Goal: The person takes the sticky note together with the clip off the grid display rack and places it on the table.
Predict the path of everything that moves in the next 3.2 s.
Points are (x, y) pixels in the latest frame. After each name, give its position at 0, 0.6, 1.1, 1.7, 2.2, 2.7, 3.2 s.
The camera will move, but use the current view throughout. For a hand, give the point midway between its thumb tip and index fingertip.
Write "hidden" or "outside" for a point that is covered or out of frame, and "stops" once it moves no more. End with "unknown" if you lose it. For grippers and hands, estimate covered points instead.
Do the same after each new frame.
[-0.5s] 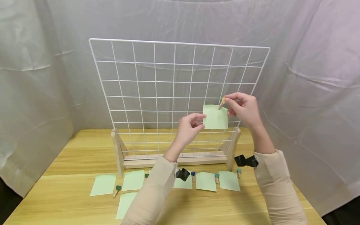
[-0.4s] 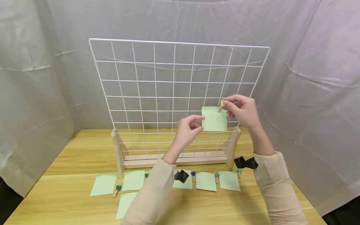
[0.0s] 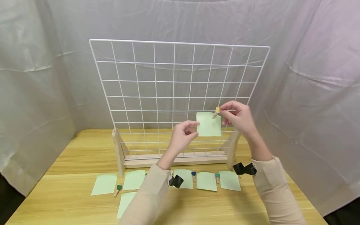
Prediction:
light green sticky note: (209, 124) (200, 133) (192, 140) (186, 152) (180, 161) (177, 174) (175, 185)
wooden clip with yellow heart: (217, 112) (208, 123) (203, 133) (196, 147) (193, 155) (191, 168) (190, 178)
left hand: (200, 128) (191, 137) (184, 144) (178, 154) (172, 163) (168, 175) (167, 184)
right hand: (221, 111) (212, 123) (208, 132) (200, 145) (197, 154) (194, 166) (193, 175)

